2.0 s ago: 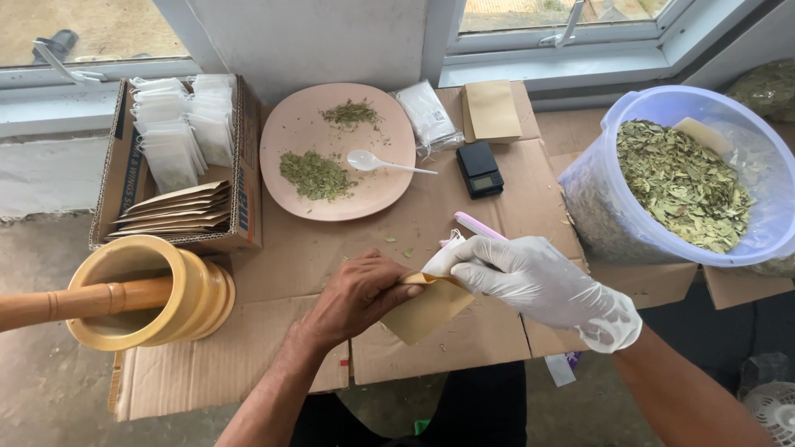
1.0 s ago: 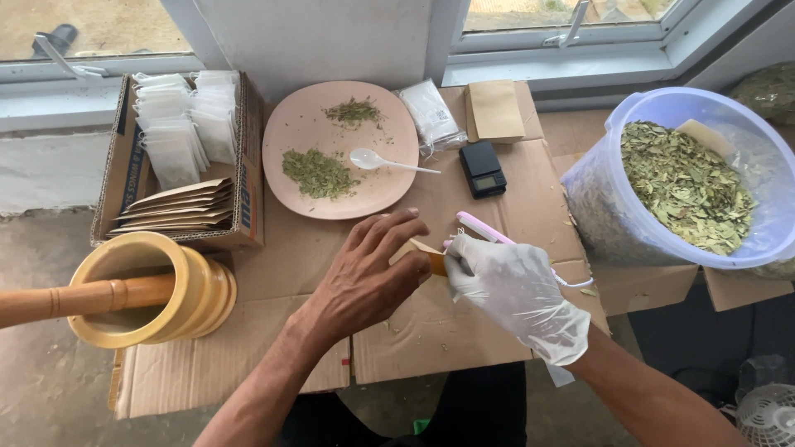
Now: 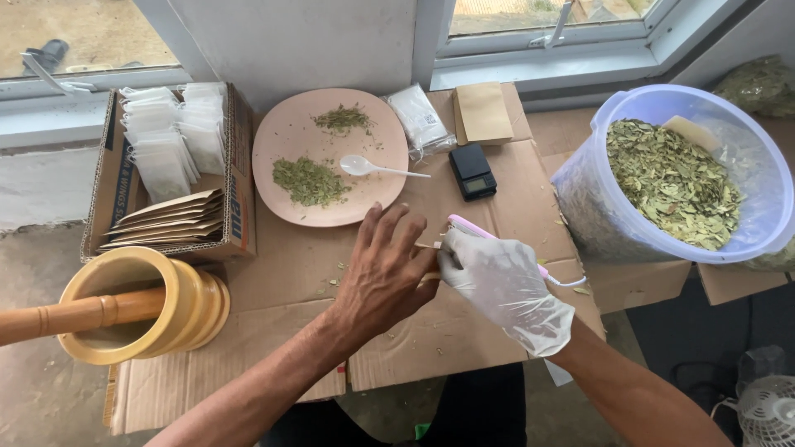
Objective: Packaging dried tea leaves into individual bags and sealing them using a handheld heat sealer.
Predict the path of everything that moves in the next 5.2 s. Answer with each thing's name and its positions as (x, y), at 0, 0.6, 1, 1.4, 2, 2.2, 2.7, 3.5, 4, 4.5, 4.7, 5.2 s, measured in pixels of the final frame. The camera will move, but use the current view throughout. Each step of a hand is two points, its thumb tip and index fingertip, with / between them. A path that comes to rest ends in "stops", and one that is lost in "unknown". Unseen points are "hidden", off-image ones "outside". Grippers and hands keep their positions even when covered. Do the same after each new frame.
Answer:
brown kraft paper pouch: (430, 257) (425, 254) (418, 252) (423, 258) (421, 263) (424, 263) (420, 255) (413, 251) (415, 253) (411, 257) (415, 264) (410, 266)
white filled tea bag: (450, 257) (442, 249) (451, 249) (459, 248) (457, 244) (450, 237) (444, 231) (427, 233) hidden hidden hidden hidden
left hand: (435, 275)/(416, 263) (422, 265)/(419, 257) (425, 273)/(411, 215) (423, 282)/(418, 215) (428, 290)/(418, 218) (433, 293)/(418, 219) (434, 279)/(406, 207) (431, 267)/(399, 206) (428, 271)/(405, 217) (421, 278)/(409, 216) (402, 276)/(415, 246) (390, 275)/(404, 257)
right hand: (444, 255)/(459, 257) (437, 251)/(453, 254) (431, 243)/(447, 250) (447, 230)/(451, 235) (466, 241)/(456, 235) (456, 241)/(442, 229) (449, 231)/(453, 173) (432, 237)/(432, 234) (400, 281)/(396, 265) (407, 271)/(410, 264) (426, 271)/(430, 265) (404, 290)/(407, 273)

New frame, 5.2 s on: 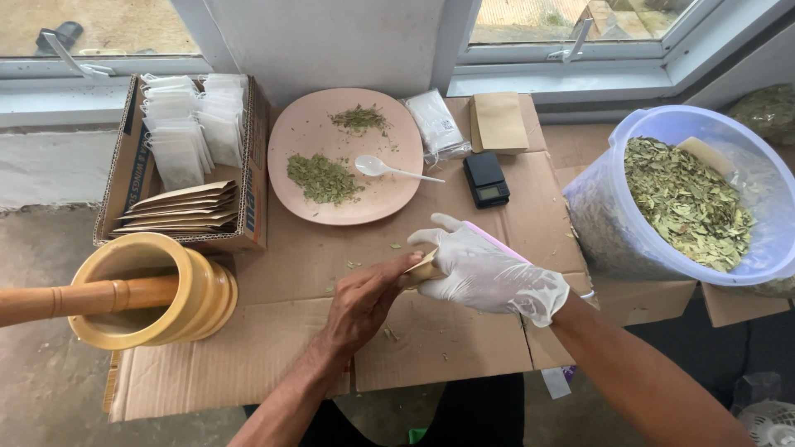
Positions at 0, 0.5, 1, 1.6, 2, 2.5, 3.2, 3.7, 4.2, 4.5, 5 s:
brown kraft paper pouch: (422, 269) (418, 263) (421, 261) (415, 255) (410, 257) (406, 266) (399, 264) (391, 278) stops
left hand: (402, 278)/(418, 261) (397, 272)/(415, 252) (397, 269)/(418, 250) (397, 269)/(406, 246) (393, 274)/(400, 260) (401, 282)/(405, 251) (383, 261)/(389, 253) (385, 252)/(389, 251) (385, 250)/(389, 245) (375, 242)/(380, 241) (387, 248)/(389, 244)
right hand: (414, 294)/(418, 277) (409, 282)/(434, 286) (425, 274)/(424, 268) (424, 266)/(417, 251) (434, 254)/(427, 225) (415, 259)/(413, 250) (414, 256)/(415, 223) (409, 259)/(407, 254) (408, 253)/(409, 263) (409, 249)/(409, 258) (412, 250)/(412, 255)

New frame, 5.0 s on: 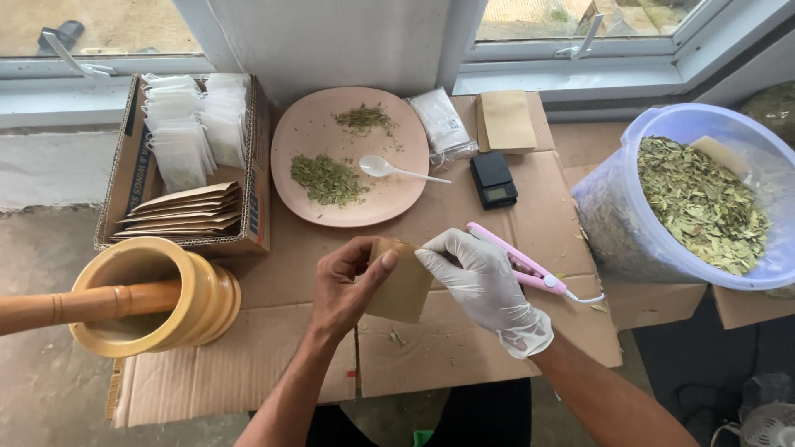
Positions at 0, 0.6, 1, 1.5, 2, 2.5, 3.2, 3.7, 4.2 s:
brown kraft paper pouch: (400, 282) (393, 286) (394, 281) (361, 263) (374, 270) (403, 281) (403, 284) (398, 287) (398, 289)
left hand: (396, 251)/(398, 248) (384, 249)/(391, 259) (391, 257)/(398, 260) (357, 255)/(364, 258) (373, 259)/(379, 265) (408, 268)/(413, 270) (389, 254)/(403, 270) (391, 256)/(393, 276) (388, 249)/(398, 256)
right hand: (421, 254)/(421, 258) (417, 259)/(416, 266) (420, 259)/(420, 265) (483, 240)/(498, 198) (495, 272)/(503, 231) (431, 264)/(431, 264) (427, 262)/(431, 270) (424, 260)/(435, 280) (426, 257)/(434, 276)

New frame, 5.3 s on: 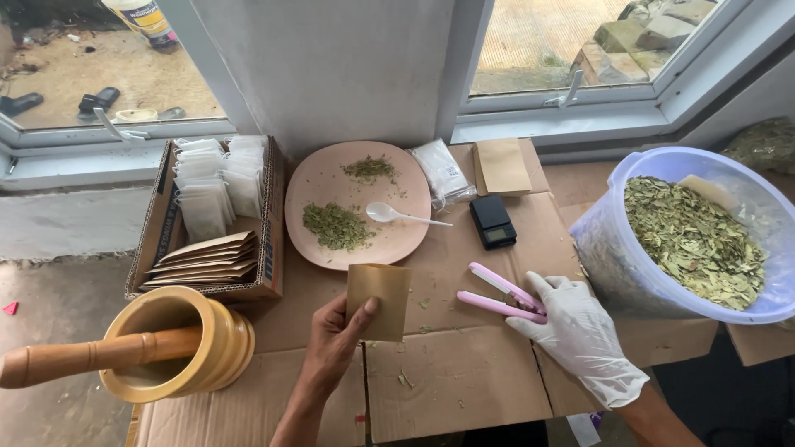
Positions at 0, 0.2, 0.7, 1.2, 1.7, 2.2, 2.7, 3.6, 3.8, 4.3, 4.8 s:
brown kraft paper pouch: (378, 302) (377, 303) (382, 307) (393, 309) (392, 311) (401, 311) (421, 339) (415, 335) (414, 336) (408, 331) (405, 344)
pink handheld heat sealer: (509, 297) (510, 296) (514, 290) (500, 293) (493, 294) (496, 290) (508, 296) stops
left hand: (372, 304)/(384, 308) (374, 305)/(383, 305) (381, 313)/(379, 323) (393, 315)/(394, 319) (396, 316)/(397, 321) (375, 319)/(397, 316) (392, 356)/(415, 318) (401, 347)/(412, 313) (397, 349)/(410, 317) (380, 335)/(394, 344) (396, 317)/(407, 315)
right hand: (513, 320)/(529, 280) (516, 320)/(521, 297) (530, 319)/(530, 280) (511, 318)/(505, 265) (494, 329)/(495, 280) (499, 314)/(503, 275) (487, 314)/(486, 269) (437, 342)/(428, 326) (428, 343)/(423, 331) (433, 335)/(434, 294) (423, 324)/(437, 337)

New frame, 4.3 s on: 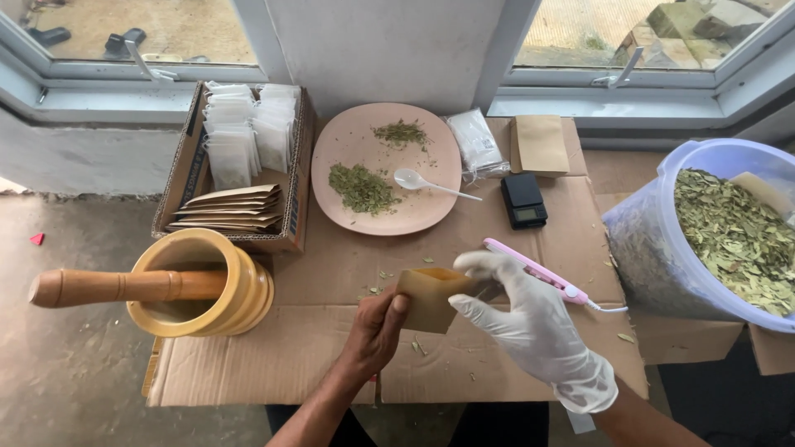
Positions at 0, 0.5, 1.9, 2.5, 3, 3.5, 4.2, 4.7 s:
brown kraft paper pouch: (431, 299) (429, 312) (432, 312) (426, 292) (448, 294) (460, 308) (456, 309) (458, 292)
pink handheld heat sealer: (538, 273) (538, 273) (538, 273) (529, 276) (530, 269) (495, 292) (493, 290) (503, 270)
left hand: (403, 300)/(414, 311) (422, 283)/(432, 284) (420, 260)/(432, 279) (417, 277)/(419, 279) (437, 285)/(446, 291) (452, 294)/(460, 296) (471, 312)/(471, 288) (461, 304)/(444, 325)
right hand: (458, 305)/(463, 265) (449, 293)/(462, 307) (454, 269)/(459, 276) (520, 296)/(545, 243) (528, 291)/(514, 291) (495, 314)/(494, 283) (492, 308)/(491, 291) (498, 287)/(500, 275)

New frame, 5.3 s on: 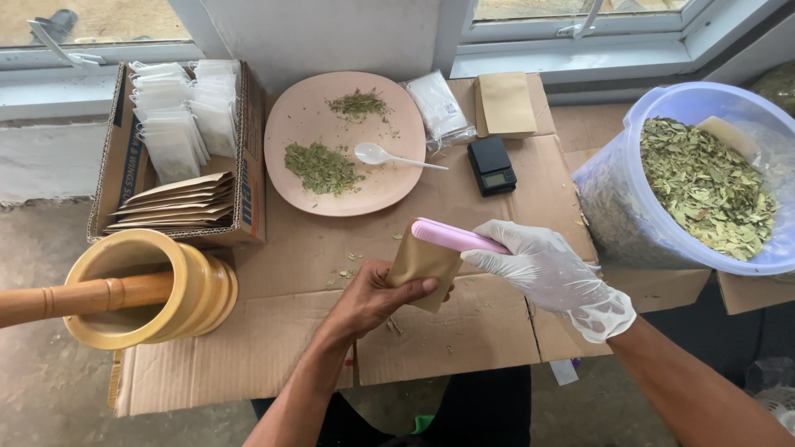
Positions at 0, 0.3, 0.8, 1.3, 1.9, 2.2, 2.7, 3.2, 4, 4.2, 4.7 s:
brown kraft paper pouch: (425, 267) (425, 268) (423, 271) (423, 272) (421, 271) (421, 272) (422, 272) (420, 279) (421, 282) (418, 278) (397, 257)
pink handheld heat sealer: (465, 241) (465, 241) (465, 242) (463, 243) (462, 244) (462, 244) (458, 247) (456, 255) (457, 256) (463, 249) (511, 238)
left hand: (454, 284)/(439, 297) (448, 285)/(442, 295) (451, 287)/(436, 297) (447, 288)/(433, 299) (450, 285)/(434, 301) (449, 282)/(432, 303) (436, 263)/(433, 272) (437, 266)/(435, 262) (438, 270)/(436, 261) (433, 268)/(428, 266) (399, 239)/(400, 245)
right hand: (465, 258)/(468, 244) (464, 258)/(466, 246) (465, 259)/(468, 245) (461, 260)/(466, 248) (460, 259)/(465, 248) (458, 260)/(464, 248) (456, 263)/(461, 251) (456, 268)/(457, 259) (456, 270)/(456, 257) (461, 270)/(464, 240) (511, 264)/(519, 223)

